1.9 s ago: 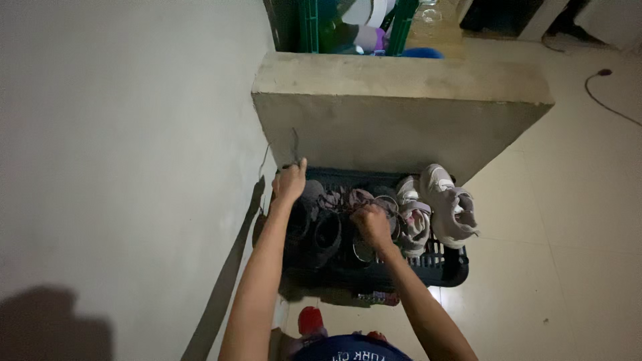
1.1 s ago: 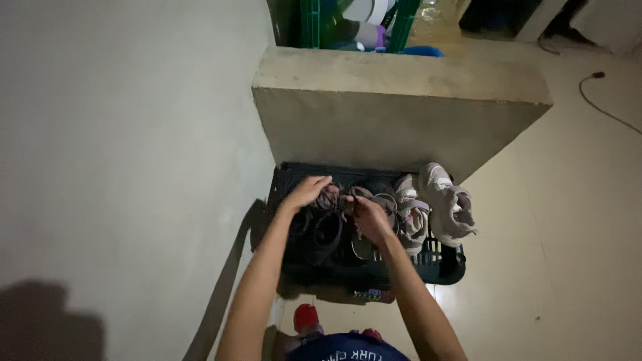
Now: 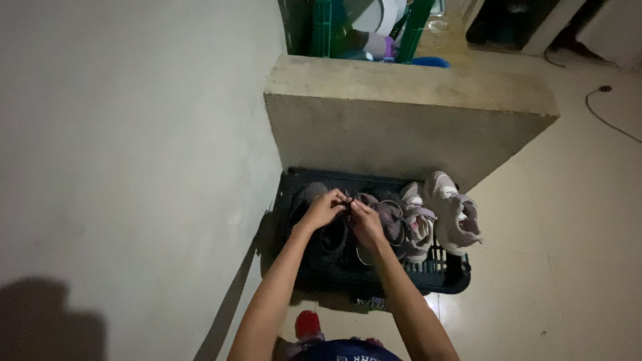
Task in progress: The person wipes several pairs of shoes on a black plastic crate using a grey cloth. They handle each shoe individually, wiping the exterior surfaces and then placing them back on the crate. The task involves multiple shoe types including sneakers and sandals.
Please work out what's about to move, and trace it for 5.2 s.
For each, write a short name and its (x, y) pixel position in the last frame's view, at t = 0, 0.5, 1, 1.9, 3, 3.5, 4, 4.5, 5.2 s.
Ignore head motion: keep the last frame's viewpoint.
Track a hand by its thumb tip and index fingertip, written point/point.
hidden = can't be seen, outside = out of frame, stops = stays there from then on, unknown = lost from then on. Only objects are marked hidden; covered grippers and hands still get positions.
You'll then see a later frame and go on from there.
left hand: (343, 206)/(344, 201) (339, 205)/(342, 202) (341, 205)/(341, 203) (319, 197)/(310, 199) (295, 155)/(282, 133) (305, 203)/(303, 199) (290, 144)/(278, 132) (310, 199)/(308, 193) (308, 198)/(308, 183)
right hand: (353, 203)/(348, 200) (349, 201)/(346, 203) (355, 210)/(347, 209) (360, 222)/(362, 224) (322, 192)/(320, 196) (340, 186)/(349, 180) (337, 184)/(328, 188) (322, 177)/(315, 181) (313, 184)/(314, 189)

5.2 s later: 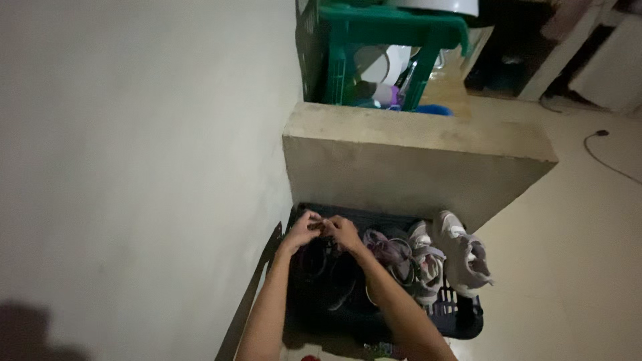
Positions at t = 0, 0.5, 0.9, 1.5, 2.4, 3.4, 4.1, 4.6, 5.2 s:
left hand: (320, 235)/(320, 220) (286, 200)/(292, 214) (298, 204)/(289, 213) (322, 228)/(318, 231) (306, 225)/(298, 233) (308, 221)/(315, 221) (316, 229)/(319, 231) stops
right hand: (325, 221)/(326, 226) (334, 228)/(338, 236) (354, 238)/(358, 235) (325, 247)/(323, 240) (328, 246)/(330, 245) (330, 226)/(322, 230) (322, 226)/(320, 228) (324, 226)/(328, 235) (321, 230)/(327, 240)

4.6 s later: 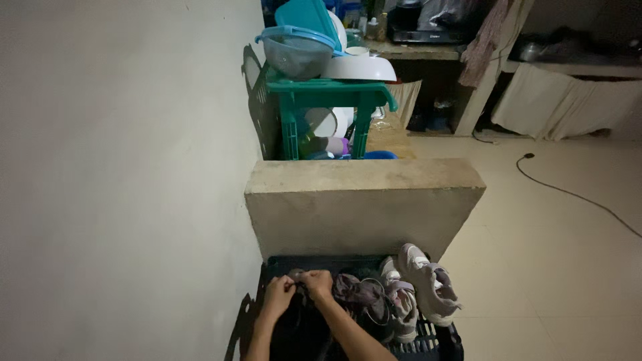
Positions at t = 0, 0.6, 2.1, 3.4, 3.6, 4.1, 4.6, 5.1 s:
black lace-up shoe: (290, 309) (290, 309) (290, 309) (294, 300) (291, 299) (295, 275) (298, 282) (303, 270)
grey cloth: (358, 291) (358, 291) (358, 291) (358, 291) (345, 288) (345, 263) (321, 260) (325, 251)
left hand: (295, 285)/(290, 283) (294, 281)/(291, 279) (296, 283)/(290, 283) (289, 307)/(282, 299) (289, 305)/(283, 303) (283, 300)/(279, 295) (298, 298)/(296, 289) (308, 305)/(303, 289)
right hand: (300, 273)/(305, 283) (298, 279)/(305, 288) (304, 276)/(301, 281) (330, 290)/(329, 283) (353, 296)/(350, 282) (349, 261)/(347, 241) (305, 273)/(303, 265) (329, 236)/(330, 228)

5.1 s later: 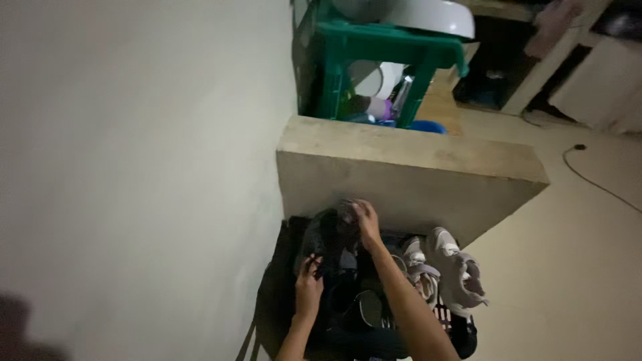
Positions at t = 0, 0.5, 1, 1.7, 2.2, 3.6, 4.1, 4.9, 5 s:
black lace-up shoe: (323, 241) (312, 251) (314, 251) (319, 241) (316, 243) (300, 237) (298, 246) stops
grey cloth: (346, 223) (320, 231) (323, 237) (327, 226) (329, 226) (317, 249) (322, 239) (318, 226) (317, 232)
left hand: (320, 272)/(318, 256) (321, 273)/(315, 255) (328, 262)/(333, 265) (326, 257)/(333, 255) (321, 256)/(329, 248) (275, 244)/(275, 243) (274, 253)/(271, 251) (272, 255)/(274, 254) (271, 255)/(272, 256)
right hand: (352, 207)/(354, 199) (308, 239)/(301, 238) (310, 245)/(306, 237) (302, 240)/(298, 230) (324, 230)/(313, 218) (314, 248)/(312, 243) (321, 236)/(322, 221) (310, 220)/(301, 208) (310, 224)/(300, 205)

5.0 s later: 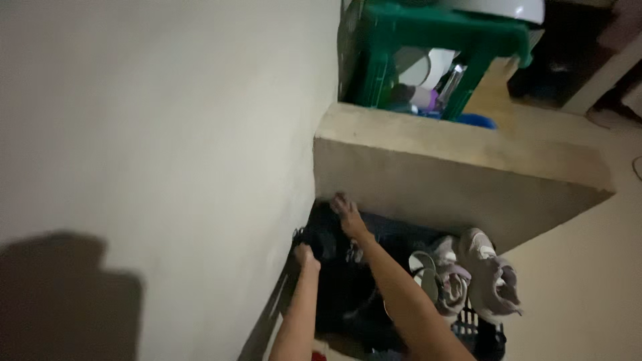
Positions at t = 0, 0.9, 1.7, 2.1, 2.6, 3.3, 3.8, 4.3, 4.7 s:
black lace-up shoe: (322, 229) (331, 225) (336, 226) (342, 239) (328, 241) (330, 239) (342, 228) (358, 253) (358, 253)
grey cloth: (346, 221) (348, 245) (355, 209) (334, 221) (356, 213) (312, 243) (316, 263) (333, 248) (347, 243)
left hand: (298, 238)/(299, 239) (308, 225)/(311, 218) (334, 237)/(336, 227) (355, 249)/(341, 235) (312, 240)/(305, 244) (329, 235)/(310, 224) (314, 245)/(292, 243) (336, 242)/(316, 232) (347, 233)/(330, 218)
right hand: (339, 211)/(332, 192) (363, 246)/(361, 237) (366, 208)/(368, 198) (336, 218)/(331, 214) (356, 185)/(360, 182) (343, 243)/(346, 224) (349, 231)/(350, 213) (369, 247)/(380, 230) (378, 284)/(378, 274)

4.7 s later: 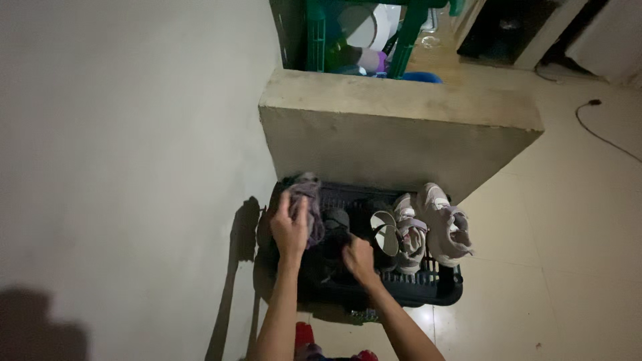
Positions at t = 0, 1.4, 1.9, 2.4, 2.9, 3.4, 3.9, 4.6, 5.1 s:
black lace-up shoe: (299, 197) (299, 197) (299, 197) (299, 197) (299, 197) (299, 197) (299, 197) (299, 197) (307, 212)
black lace-up shoe: (334, 241) (337, 242) (336, 239) (338, 218) (348, 239) (354, 235) (350, 240) (323, 228) (338, 219)
grey cloth: (306, 206) (338, 216) (337, 213) (369, 176) (340, 202) (340, 201) (335, 219) (352, 187) (342, 227)
left hand: (304, 196)/(287, 185) (343, 234)/(323, 221) (317, 231)/(315, 228) (356, 240)/(349, 225) (369, 258)/(369, 243) (376, 262)/(378, 243) (381, 264)/(380, 238) (324, 241)/(314, 233) (307, 216)/(299, 216)
right hand: (348, 244)/(348, 235) (334, 215)/(331, 206) (341, 226)/(342, 220) (375, 168)/(369, 166) (335, 224)/(336, 216) (339, 210)/(341, 207) (343, 235)/(340, 214) (368, 180)/(364, 186) (332, 244)/(334, 233)

